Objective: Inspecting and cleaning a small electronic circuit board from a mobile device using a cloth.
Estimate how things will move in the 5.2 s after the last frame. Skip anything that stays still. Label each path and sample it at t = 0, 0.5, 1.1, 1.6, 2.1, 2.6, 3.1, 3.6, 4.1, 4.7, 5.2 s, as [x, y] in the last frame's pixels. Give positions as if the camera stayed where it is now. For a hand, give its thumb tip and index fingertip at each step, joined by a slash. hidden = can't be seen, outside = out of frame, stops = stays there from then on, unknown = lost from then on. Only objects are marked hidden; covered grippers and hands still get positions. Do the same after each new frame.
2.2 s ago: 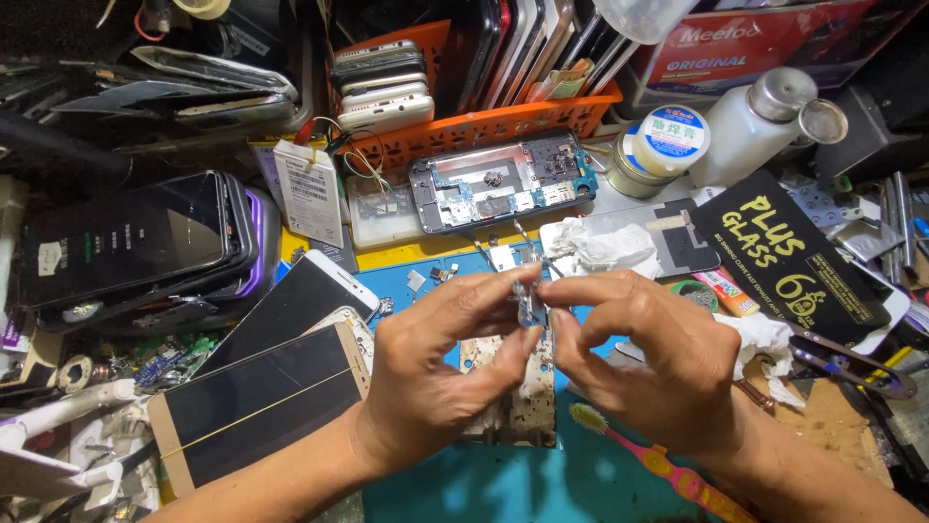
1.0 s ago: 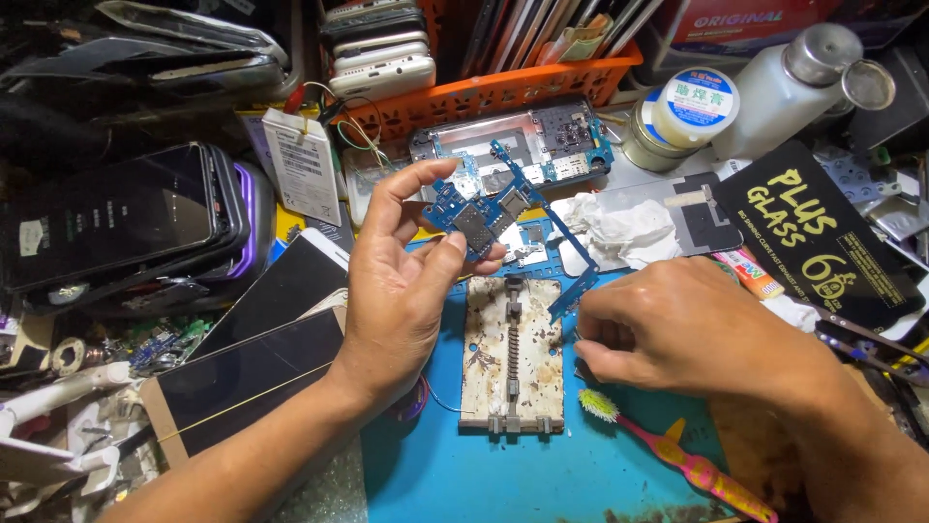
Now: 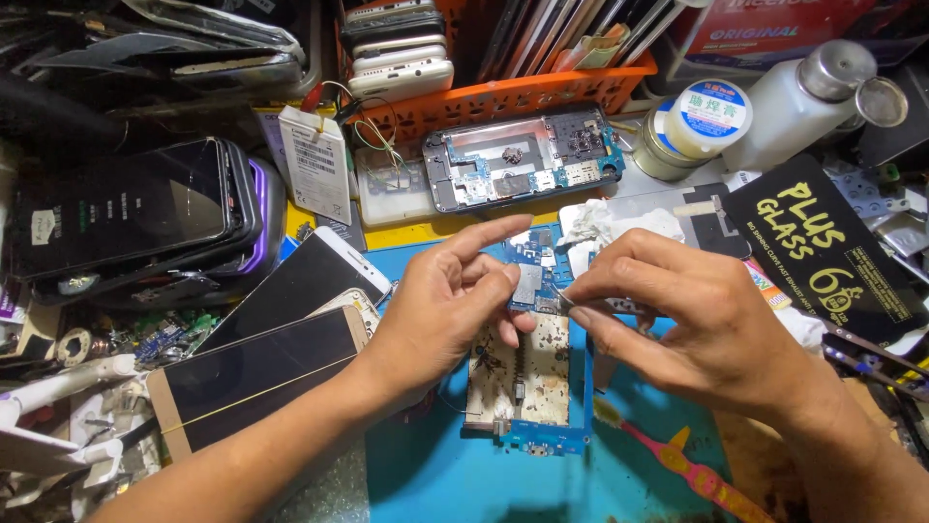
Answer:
blue phone circuit board: [544, 288] [544, 307] [543, 308] [544, 308] [545, 308] [544, 307] [545, 308] [542, 308] [537, 298] [536, 285] [543, 287]
metal tweezers: [613, 305] [596, 330] [594, 332] [595, 332] [595, 334] [595, 334] [594, 335] [553, 334] [542, 323] [534, 308] [580, 319]
small metal shield cover: [525, 283] [531, 304] [532, 304] [533, 306] [534, 307] [532, 303] [534, 305] [530, 304] [524, 295] [520, 282] [531, 286]
left hand: [517, 271]/[533, 221] [524, 286]/[547, 252] [530, 291]/[551, 255] [526, 288]/[550, 252] [529, 292]/[553, 258] [524, 289]/[551, 255] [527, 290]/[552, 258] [523, 284]/[547, 255] [517, 278]/[541, 250] [515, 266]/[532, 235] [524, 275]/[537, 237]
right hand: [575, 315]/[570, 299] [567, 343]/[568, 334] [566, 347]/[564, 338] [567, 347]/[568, 338] [568, 350]/[568, 341] [569, 350]/[570, 341] [565, 350]/[566, 341] [558, 346]/[566, 342] [557, 335]/[557, 328] [548, 313]/[552, 308] [552, 330]/[551, 317]

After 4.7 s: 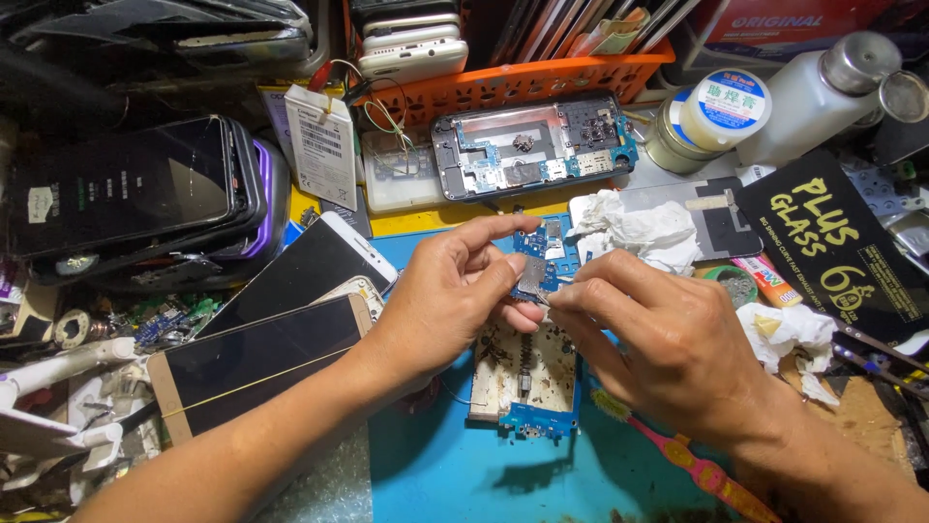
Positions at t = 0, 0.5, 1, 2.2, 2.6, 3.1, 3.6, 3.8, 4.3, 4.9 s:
blue phone circuit board: [546, 276] [554, 279] [555, 279] [550, 271] [548, 258] [553, 252] [557, 255] [550, 247] [544, 246] [553, 250]
metal tweezers: [546, 299] [593, 311] [593, 311] [548, 304] [548, 291] [594, 303] [590, 304] [583, 302] [545, 287] [590, 304]
left hand: [526, 257]/[543, 225] [536, 265]/[549, 227] [536, 266]/[551, 227] [527, 259]/[535, 235] [515, 247]/[512, 231] [515, 257]/[505, 235] [527, 251]/[509, 246] [521, 249]/[528, 235] [516, 246]/[517, 241] [523, 254]/[528, 254]

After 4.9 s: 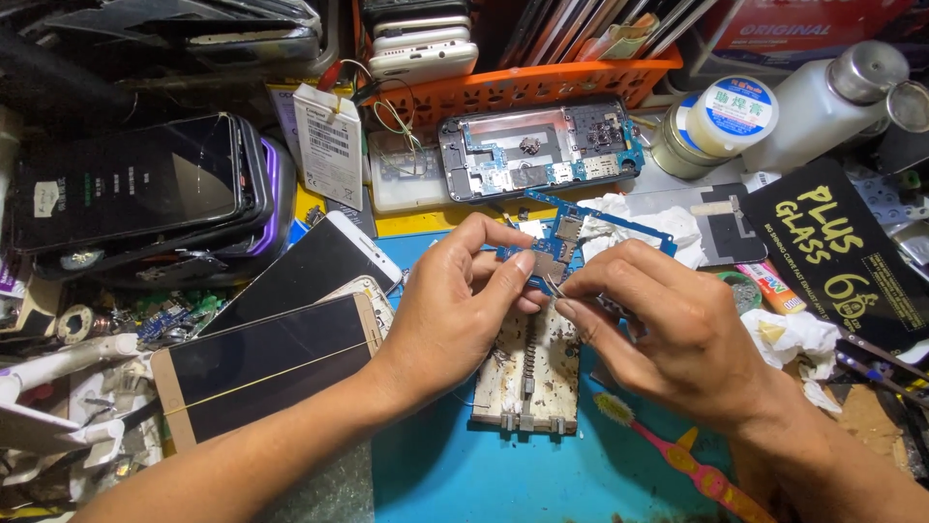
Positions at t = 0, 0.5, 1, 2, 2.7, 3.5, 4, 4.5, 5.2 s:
blue phone circuit board: [559, 253] [556, 251] [552, 246] [564, 267] [578, 273] [554, 273] [546, 284] [548, 294] [545, 299]
metal tweezers: [595, 307] [554, 292] [616, 293] [653, 271] [692, 257] [647, 262] [619, 306] [609, 317] [607, 317]
small metal shield cover: [547, 267] [544, 266] [541, 259] [540, 279] [559, 259] [539, 251] [534, 271] [539, 278] [536, 285]
left hand: [529, 256]/[533, 256] [524, 256]/[525, 254] [521, 249]/[523, 247] [533, 247]/[531, 278] [572, 304]/[568, 197] [539, 277]/[539, 222] [534, 285]/[555, 224] [543, 283]/[557, 239] [531, 263]/[560, 246]
right hand: [564, 301]/[571, 294] [559, 299]/[563, 291] [579, 284]/[590, 279] [611, 261]/[618, 245] [618, 256]/[625, 239] [635, 264]/[610, 226] [588, 303]/[573, 290] [585, 316]/[587, 316] [573, 318]/[572, 312]

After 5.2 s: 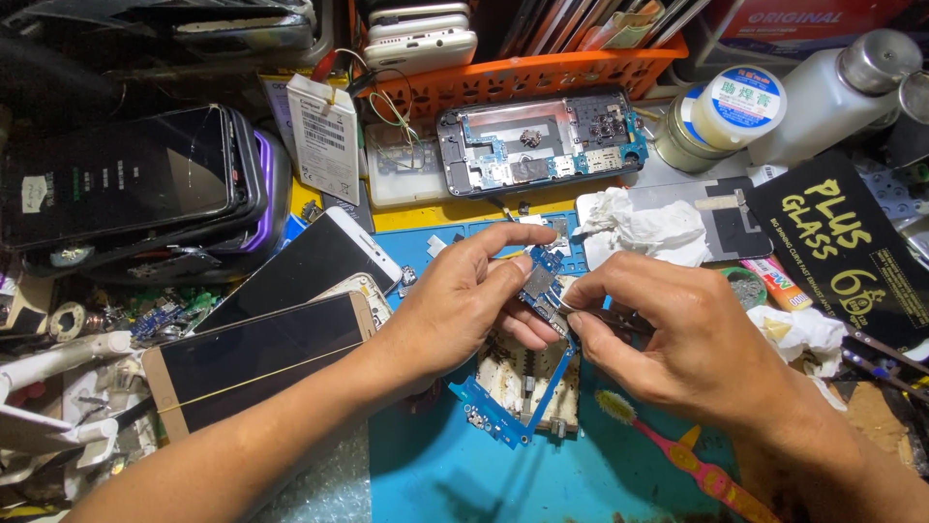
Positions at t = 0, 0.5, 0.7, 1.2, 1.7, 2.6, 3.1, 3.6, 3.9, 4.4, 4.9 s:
blue phone circuit board: [546, 296] [540, 295] [541, 294] [541, 294] [543, 288] [560, 292] [552, 289] [562, 286] [559, 279] [546, 289] [550, 291]
metal tweezers: [610, 315] [606, 320] [606, 320] [604, 326] [605, 324] [624, 302] [619, 315] [602, 346] [600, 351] [603, 370] [647, 321]
small metal shield cover: [537, 282] [533, 280] [533, 280] [534, 279] [537, 272] [559, 285] [558, 289] hidden hidden hidden hidden
left hand: [531, 259]/[561, 242] [523, 261]/[556, 239] [522, 260]/[558, 235] [528, 259]/[558, 238] [528, 253]/[563, 225] [534, 296]/[570, 220] [542, 307]/[569, 225] [537, 322]/[559, 217] [554, 315]/[569, 225] [540, 323]/[571, 245] [545, 318]/[580, 254]
right hand: [575, 316]/[574, 310] [575, 320]/[567, 310] [573, 320]/[565, 310] [578, 317]/[545, 282] [579, 316]/[553, 273] [559, 313]/[561, 269] [569, 305]/[567, 275] [574, 308]/[571, 277] [576, 308]/[566, 287] [561, 308]/[557, 299] [566, 327]/[566, 292]

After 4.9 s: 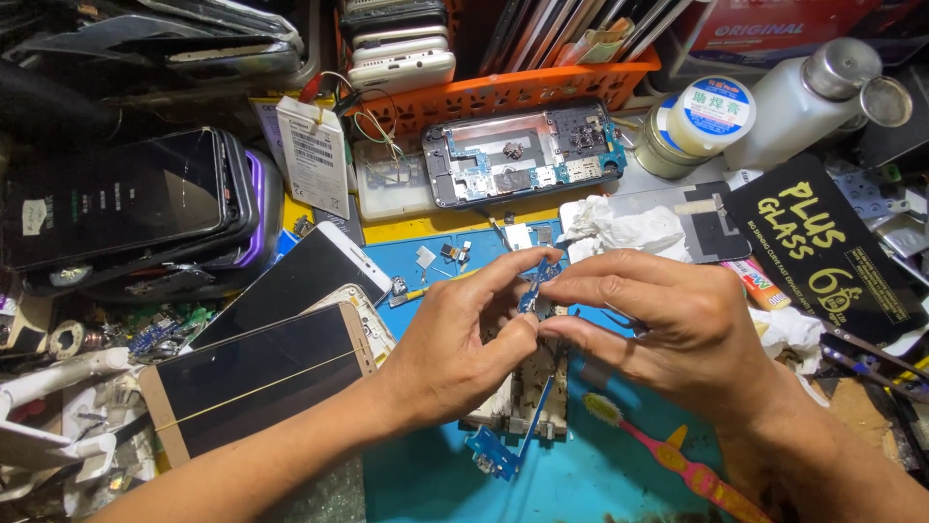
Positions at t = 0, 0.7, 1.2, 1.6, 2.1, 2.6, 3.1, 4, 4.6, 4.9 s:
blue phone circuit board: [533, 295] [541, 331] [541, 339] [539, 344] [538, 342] [533, 346] [539, 353] [542, 330] [542, 288] [545, 291]
metal tweezers: [624, 321] [606, 328] [583, 346] [578, 355] [580, 354] [578, 349] [596, 337] [623, 296] [697, 262] [714, 254]
small metal shield cover: hidden [538, 304] hidden hidden hidden hidden hidden [555, 292] [600, 250] [618, 238]
left hand: [528, 321]/[562, 259] [535, 297]/[560, 280] [533, 320]/[569, 298] [540, 305]/[582, 292] [538, 301]/[583, 314] [531, 295]/[582, 308] [539, 314]/[586, 327] [542, 299]/[539, 308] [534, 307]/[546, 209] [530, 299]/[553, 232]
right hand: [549, 329]/[547, 295] [560, 315]/[543, 290] [549, 330]/[538, 303] [554, 332]/[543, 305] [548, 334]/[540, 307] [550, 339]/[541, 303] [575, 305]/[550, 289] [566, 305]/[550, 273] [610, 249]/[607, 244] [635, 242]/[626, 232]

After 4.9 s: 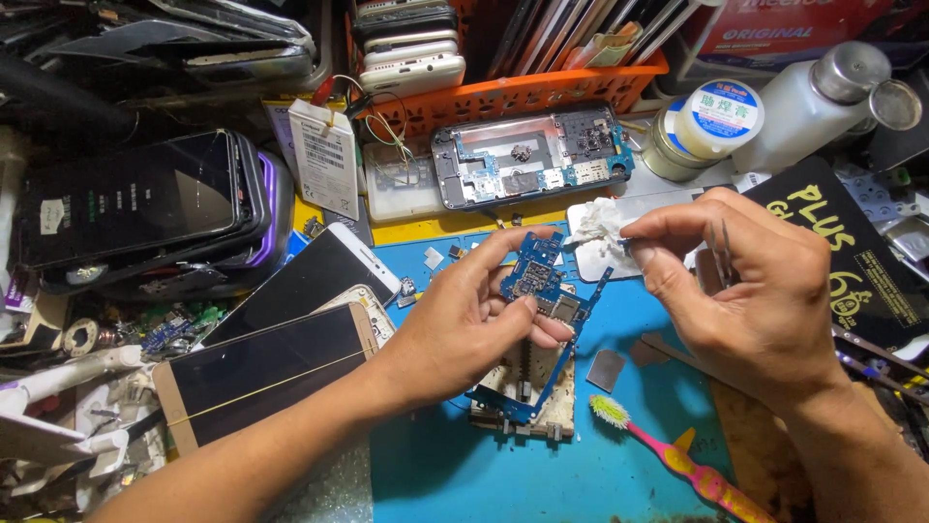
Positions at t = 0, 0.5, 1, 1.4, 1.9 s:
blue phone circuit board: [552, 295] [550, 290] [537, 262] [552, 267] [552, 270]
metal tweezers: [721, 259] [698, 273] [651, 284] [672, 257] [665, 254]
small metal shield cover: [626, 243] [616, 260] [582, 293] [600, 262] [598, 257]
left hand: [538, 302]/[560, 236] [532, 266]/[522, 272] [513, 252]/[495, 253] [517, 251]/[498, 284] [527, 262]/[506, 288]
right hand: [642, 246]/[633, 236] [617, 264]/[622, 258] [580, 303]/[584, 302] [599, 273]/[600, 270] [597, 272]/[591, 263]

